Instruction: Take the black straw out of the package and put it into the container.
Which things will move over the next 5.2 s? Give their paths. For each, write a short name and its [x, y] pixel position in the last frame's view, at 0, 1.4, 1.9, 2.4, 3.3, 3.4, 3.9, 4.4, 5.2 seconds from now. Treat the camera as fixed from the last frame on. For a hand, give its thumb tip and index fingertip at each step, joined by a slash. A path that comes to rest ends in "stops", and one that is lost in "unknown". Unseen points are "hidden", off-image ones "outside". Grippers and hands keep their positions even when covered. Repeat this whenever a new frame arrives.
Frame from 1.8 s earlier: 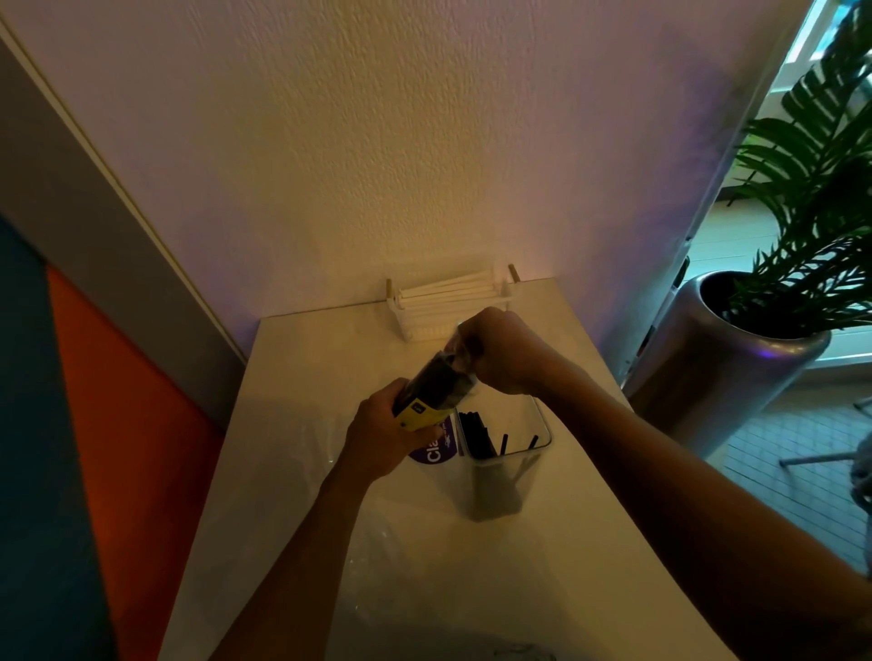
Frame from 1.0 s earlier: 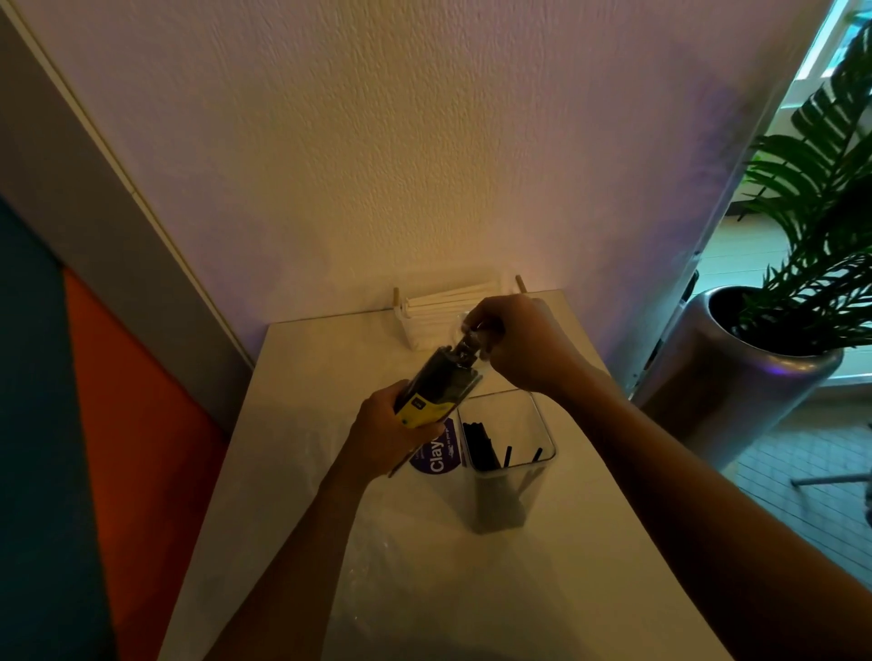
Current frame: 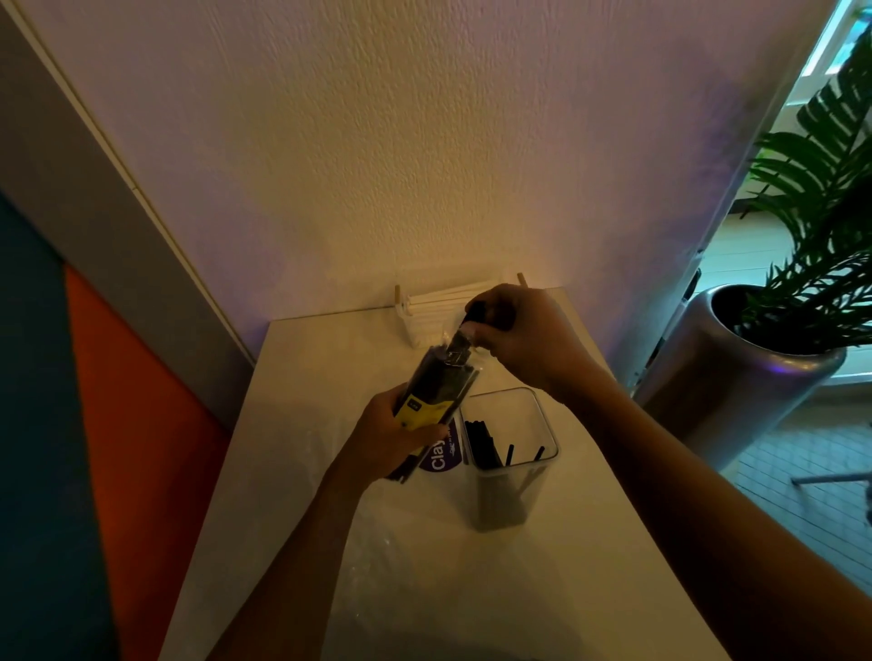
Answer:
straw package with yellow label: [428, 408] [434, 417] [435, 419] [428, 421] [389, 432] [389, 430] [404, 409] [408, 401] [419, 402]
bunch of black straws: [463, 334] [476, 327] [482, 331] [490, 297] [521, 276] [516, 321] [494, 426] hidden hidden
left hand: [443, 428]/[439, 393] [451, 437]/[446, 403] [451, 441]/[445, 405] [446, 441]/[439, 405] [410, 445]/[400, 415] [410, 442]/[399, 413] [423, 424]/[412, 396] [432, 415]/[419, 387] [443, 414]/[431, 389]
right hand: [464, 327]/[467, 309] [474, 334]/[467, 323] [468, 324]/[471, 321] [484, 290]/[479, 285] [519, 270]/[510, 250] [513, 313]/[500, 296] [482, 421]/[482, 408] [490, 373]/[483, 369] [466, 342]/[449, 335]

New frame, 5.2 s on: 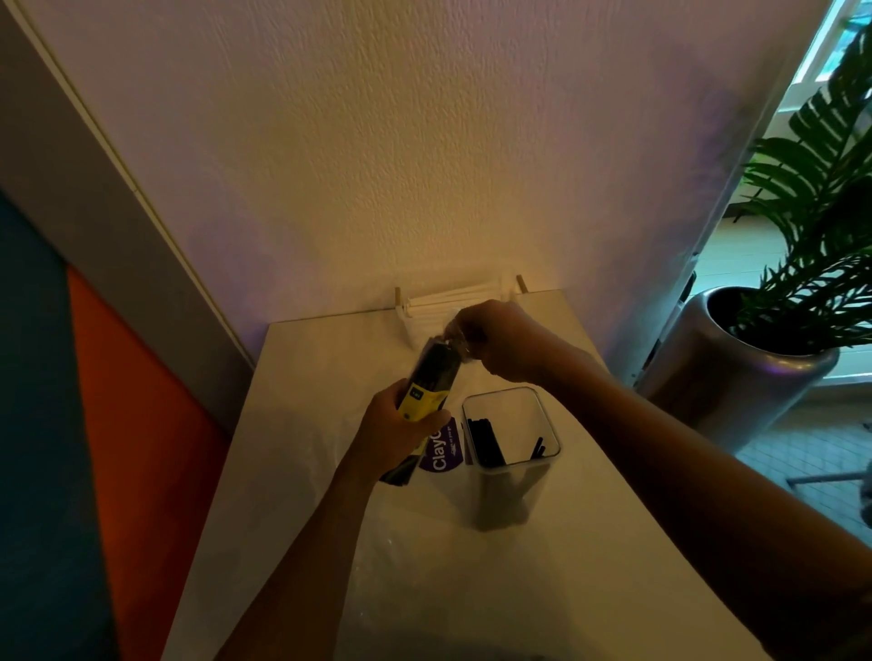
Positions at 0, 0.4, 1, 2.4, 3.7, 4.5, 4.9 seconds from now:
straw package with yellow label: [422, 402] [423, 406] [428, 414] [435, 411] [437, 413] [440, 409] [432, 412]
bunch of black straws: hidden hidden hidden [475, 337] [479, 331] [496, 313] [512, 296]
left hand: [446, 414]/[434, 389] [447, 417]/[435, 396] [453, 427]/[440, 406] [459, 424]/[448, 401] [463, 426]/[451, 401] [465, 420]/[453, 395] [456, 426]/[448, 400]
right hand: [469, 342]/[452, 336] [468, 364]/[450, 349] [470, 349]/[458, 346] [476, 317]/[476, 316] [479, 318]/[474, 315] [493, 310]/[486, 304] [512, 285]/[507, 273]

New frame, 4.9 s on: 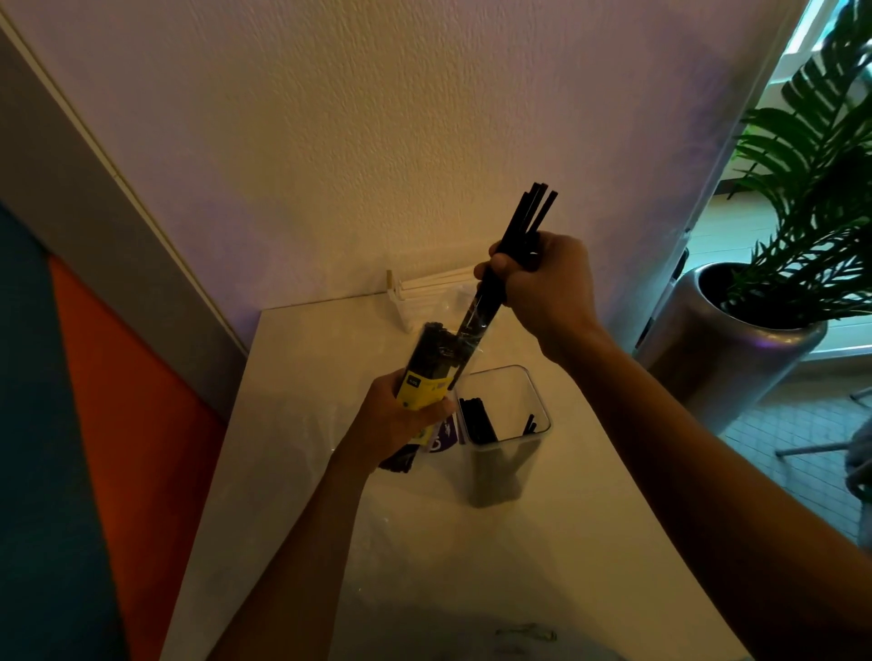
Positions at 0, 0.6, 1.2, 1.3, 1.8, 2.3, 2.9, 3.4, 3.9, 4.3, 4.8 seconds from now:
straw package with yellow label: [424, 391] [413, 409] [394, 400] [395, 397] [404, 387] [421, 381] [427, 376] [430, 372] [428, 378] [429, 387] [432, 389]
bunch of black straws: [500, 273] [504, 239] [509, 347] [508, 368] [499, 417] hidden hidden hidden hidden hidden hidden
left hand: [448, 405]/[439, 380] [439, 417]/[430, 397] [420, 405]/[407, 394] [421, 402]/[408, 391] [430, 393]/[419, 379] [446, 395]/[431, 369] [450, 389]/[439, 366] [457, 388]/[441, 362] [453, 395]/[439, 368] [454, 401]/[444, 376] [457, 405]/[446, 379]
right hand: [499, 261]/[494, 250] [497, 218]/[502, 200] [499, 328]/[504, 317] [497, 351]/[501, 340] [489, 389]/[499, 380] [474, 303]/[465, 294] [463, 340]/[453, 333] [465, 329]/[461, 332] [465, 317]/[457, 312] [468, 331]/[461, 332] [475, 326]/[462, 325]

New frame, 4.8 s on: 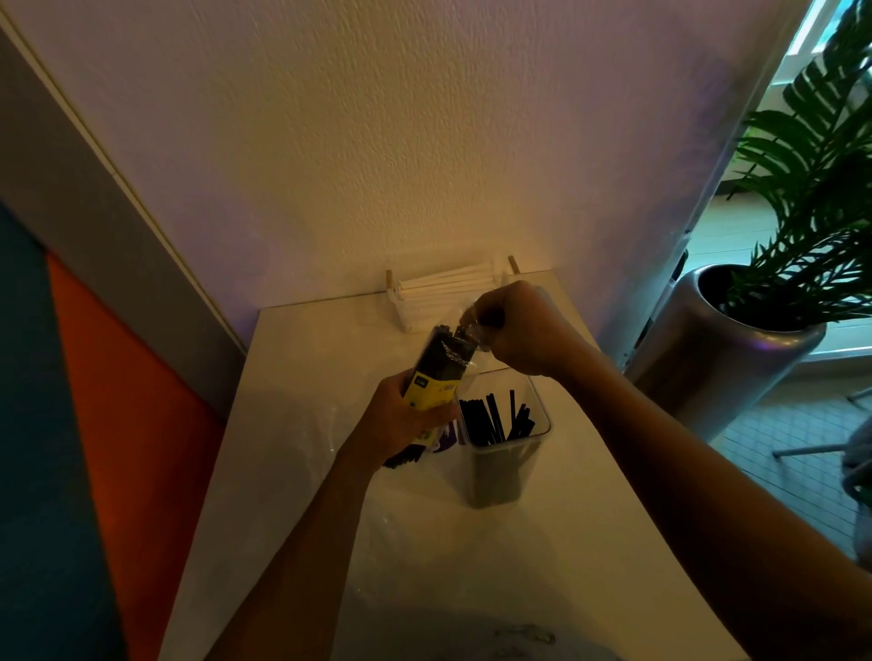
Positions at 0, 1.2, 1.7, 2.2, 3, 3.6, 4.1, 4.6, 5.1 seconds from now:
straw package with yellow label: [432, 390] [434, 383] [436, 385] [435, 390] [426, 402] [415, 415] [401, 415] [405, 409] [412, 402]
bunch of black straws: hidden [467, 314] [474, 308] [475, 309] [476, 301] [500, 246] [523, 295] [503, 400] hidden
left hand: [457, 406]/[446, 380] [460, 397]/[448, 375] [462, 401]/[452, 381] [458, 407]/[450, 383] [450, 417]/[441, 391] [441, 428]/[433, 404] [426, 422]/[415, 404] [431, 418]/[420, 400] [439, 411]/[425, 389]
right hand: [476, 328]/[463, 327] [466, 307]/[469, 304] [465, 314]/[462, 301] [464, 305]/[462, 301] [473, 276]/[476, 270] [500, 205]/[501, 201] [513, 255]/[516, 249] [490, 376]/[496, 368] [488, 352]/[487, 347]

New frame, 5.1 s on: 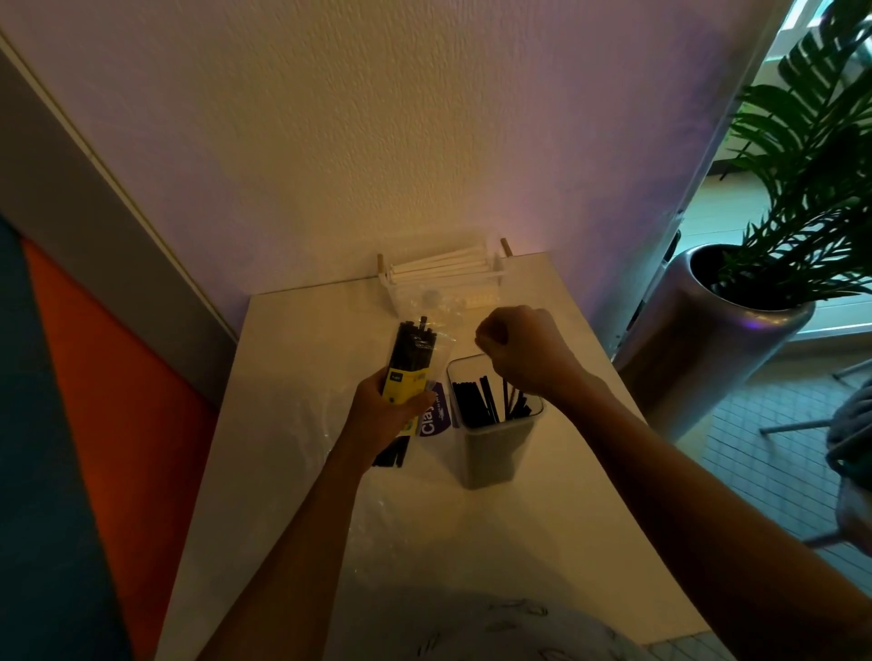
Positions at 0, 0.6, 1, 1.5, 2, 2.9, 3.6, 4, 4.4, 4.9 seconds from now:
straw package with yellow label: [405, 386] [412, 377] [418, 370] [418, 365] [417, 367] [417, 373] [413, 383] stops
bunch of black straws: hidden hidden hidden hidden [455, 320] [451, 316] [456, 310] [458, 302] [465, 295] [469, 285]
left hand: [432, 394]/[418, 373] [434, 386]/[425, 363] [441, 379]/[430, 358] [444, 374]/[432, 352] [441, 376]/[432, 351] [440, 384]/[431, 359] [437, 393]/[431, 372] stops
right hand: [480, 334]/[479, 330] [455, 322]/[440, 307] [452, 326]/[450, 329] [443, 325]/[446, 325] [461, 297]/[459, 303] [457, 300]/[453, 292] [461, 278]/[461, 273] [451, 304]/[452, 292] [461, 284]/[459, 278] [463, 263]/[464, 264]

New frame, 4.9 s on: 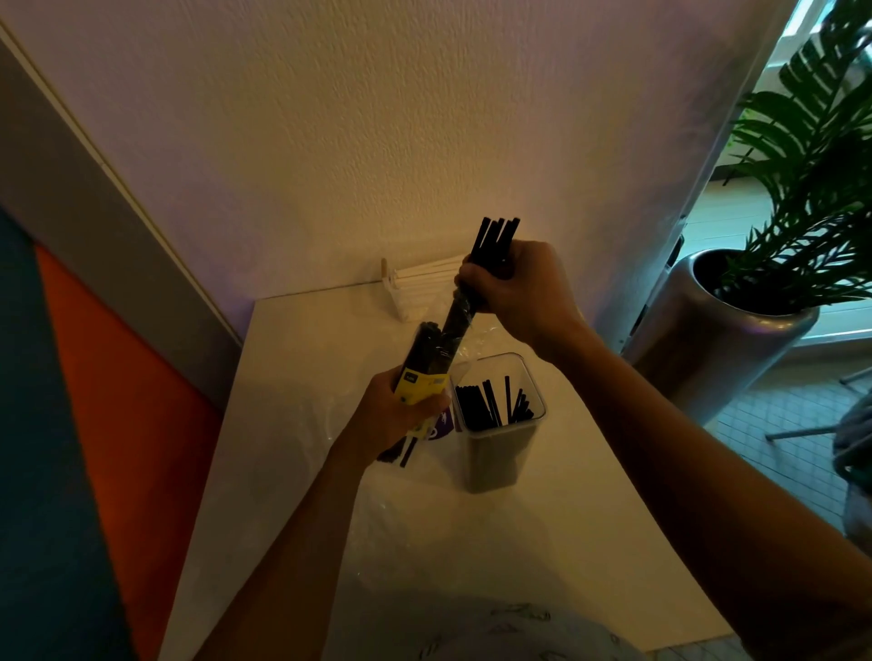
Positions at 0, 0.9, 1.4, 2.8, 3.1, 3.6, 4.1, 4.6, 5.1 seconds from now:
straw package with yellow label: [420, 387] [392, 389] [398, 388] [424, 385] stops
bunch of black straws: [471, 289] [496, 350] [494, 400] hidden hidden hidden hidden hidden hidden
bunch of black straws: hidden hidden hidden hidden hidden [457, 348] [459, 333] [465, 329] [464, 315]
left hand: [444, 398]/[435, 373] [418, 392]/[407, 377] [424, 393]/[416, 376] [445, 396]/[435, 373] [448, 395]/[437, 371] [450, 393]/[443, 372] stops
right hand: [466, 268]/[467, 268] [484, 319]/[486, 317] [484, 378]/[487, 368] [443, 341]/[442, 338] [447, 336]/[443, 336] [461, 321]/[462, 316] [456, 333]/[451, 323] [467, 303]/[467, 294] [455, 313]/[457, 302]

